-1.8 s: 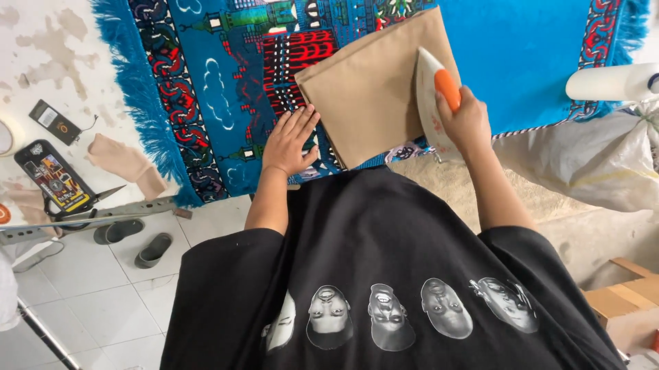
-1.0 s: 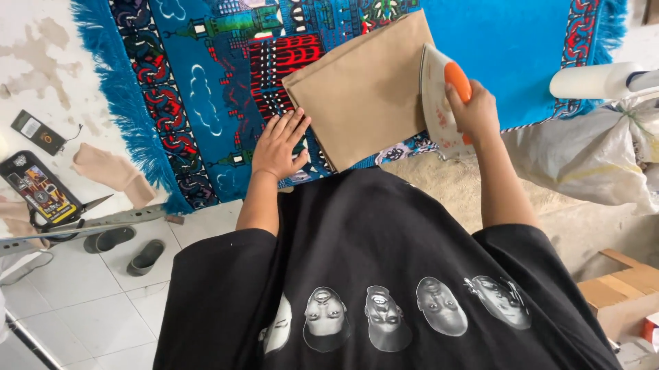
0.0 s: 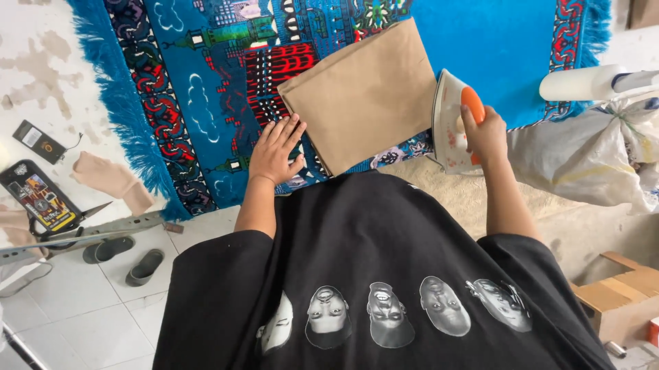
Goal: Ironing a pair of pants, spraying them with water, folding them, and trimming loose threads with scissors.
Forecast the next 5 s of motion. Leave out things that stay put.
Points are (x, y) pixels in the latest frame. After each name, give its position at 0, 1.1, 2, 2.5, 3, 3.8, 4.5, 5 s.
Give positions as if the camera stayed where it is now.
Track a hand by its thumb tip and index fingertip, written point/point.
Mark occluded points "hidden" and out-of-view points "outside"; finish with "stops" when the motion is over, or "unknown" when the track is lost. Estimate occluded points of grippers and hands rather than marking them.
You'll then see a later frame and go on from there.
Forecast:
white and orange iron: (457, 121) (422, 107) (444, 109) (430, 79) (454, 104) (421, 113) (400, 137) (402, 121)
right hand: (462, 108)/(471, 116) (436, 87)/(436, 101) (462, 93)/(457, 108) (445, 54)/(446, 76) (476, 78)/(469, 91) (444, 99)/(439, 110) (416, 129)/(411, 136) (418, 111)/(413, 121)

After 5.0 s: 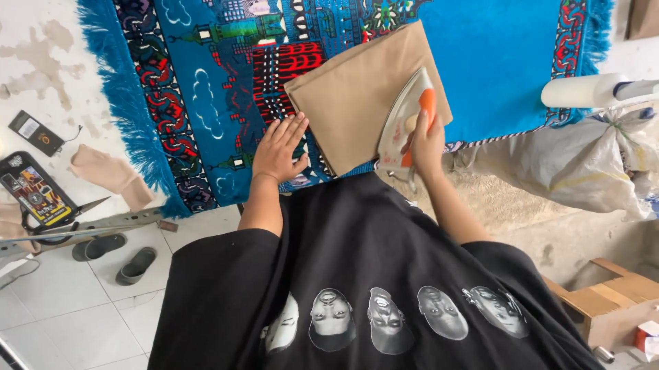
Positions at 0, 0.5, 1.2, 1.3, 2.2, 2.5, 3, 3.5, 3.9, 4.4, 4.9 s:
white and orange iron: (409, 121) (431, 74) (429, 54) (418, 81) (403, 133) (413, 92) (399, 141) (425, 63) (414, 113) (402, 136) (431, 119)
right hand: (425, 112)/(419, 122) (455, 47)/(447, 60) (450, 25)/(443, 40) (436, 61)/(433, 77) (415, 126)/(413, 138) (431, 76)/(427, 89) (411, 136)/(412, 149) (443, 36)/(440, 54) (427, 103)/(429, 118) (411, 132)/(415, 142) (443, 108)/(440, 121)

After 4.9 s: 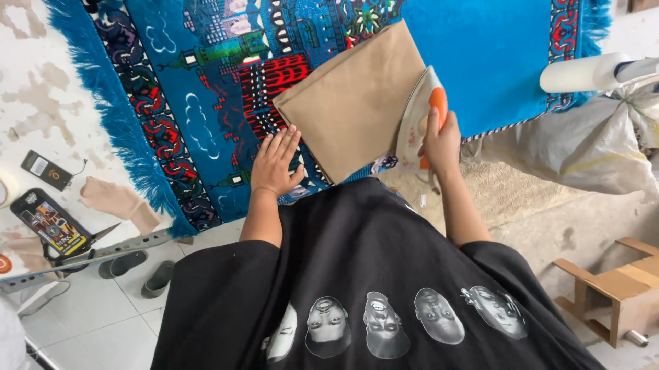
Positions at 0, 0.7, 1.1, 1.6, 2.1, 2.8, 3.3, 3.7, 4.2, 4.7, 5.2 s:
white and orange iron: (422, 121) (409, 116) (406, 81) (386, 137) (379, 120) (376, 118) (400, 58) (378, 145) (389, 88) (367, 90) (379, 120)
right hand: (434, 110)/(432, 123) (417, 105)/(416, 119) (417, 60)/(414, 72) (393, 128)/(394, 139) (388, 111)/(390, 123) (380, 112)/(388, 126) (412, 26)/(413, 47) (383, 145)/(396, 155) (394, 74)/(401, 95) (368, 72)/(373, 89) (380, 118)/(396, 123)

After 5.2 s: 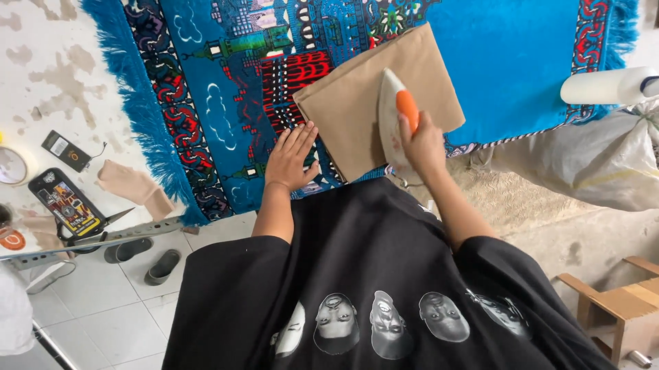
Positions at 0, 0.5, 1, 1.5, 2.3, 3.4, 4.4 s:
white and orange iron: (397, 119) (399, 126) (432, 57) (402, 131) (403, 129) (458, 125) (432, 113)
right hand: (399, 117)/(414, 124) (404, 121)/(413, 139) (446, 24)/(447, 46) (403, 129)/(417, 136) (402, 125)/(419, 131) (470, 113)/(472, 128) (435, 105)/(448, 111)

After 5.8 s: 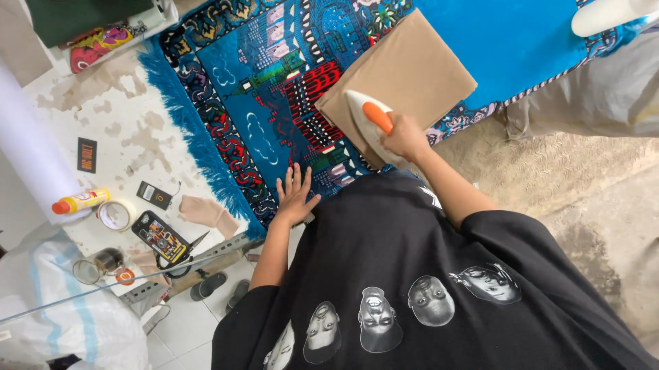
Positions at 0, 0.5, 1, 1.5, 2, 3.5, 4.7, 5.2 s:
white and orange iron: (374, 125) (426, 54) (361, 131) (454, 74) outside (566, 17) stops
folded khaki pants: (396, 87) (396, 87) (396, 87) (396, 87) (400, 89) (419, 125) (407, 102) (407, 102)
left hand: (321, 193)/(309, 167) (319, 195)/(308, 167) (322, 197)/(312, 168) (325, 181)/(314, 163) (370, 122)/(353, 133) (355, 150)/(358, 149) (368, 166)/(359, 162) (373, 157)/(363, 155)
right hand: (385, 136)/(388, 133) (441, 51)/(436, 38) (370, 141)/(369, 127) (458, 85)/(465, 68) outside (496, 78)/(491, 72) (436, 162)/(428, 127) (393, 175)/(383, 170)

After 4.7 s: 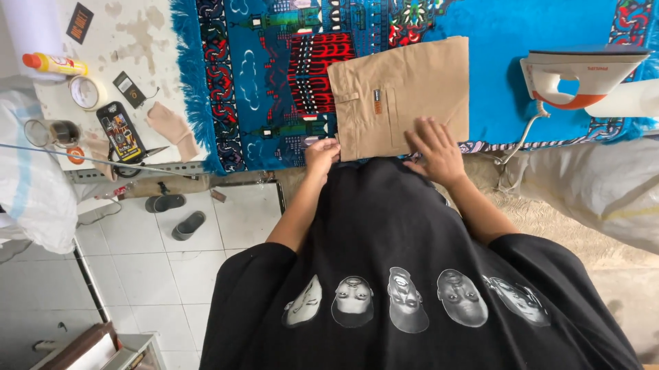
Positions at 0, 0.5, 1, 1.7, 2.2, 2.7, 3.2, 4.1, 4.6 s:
left hand: (341, 146)/(336, 139) (347, 138)/(340, 133) (348, 134)/(345, 129) (344, 125)/(336, 125) (372, 135)/(366, 108) (372, 138)/(369, 109) stops
right hand: (398, 166)/(404, 129) (353, 161)/(347, 153) (363, 168)/(354, 158) (432, 133)/(450, 107) (398, 158)/(395, 143) (387, 133)/(390, 129) (394, 128)/(397, 131) (400, 131)/(404, 126) (400, 132)/(404, 132)

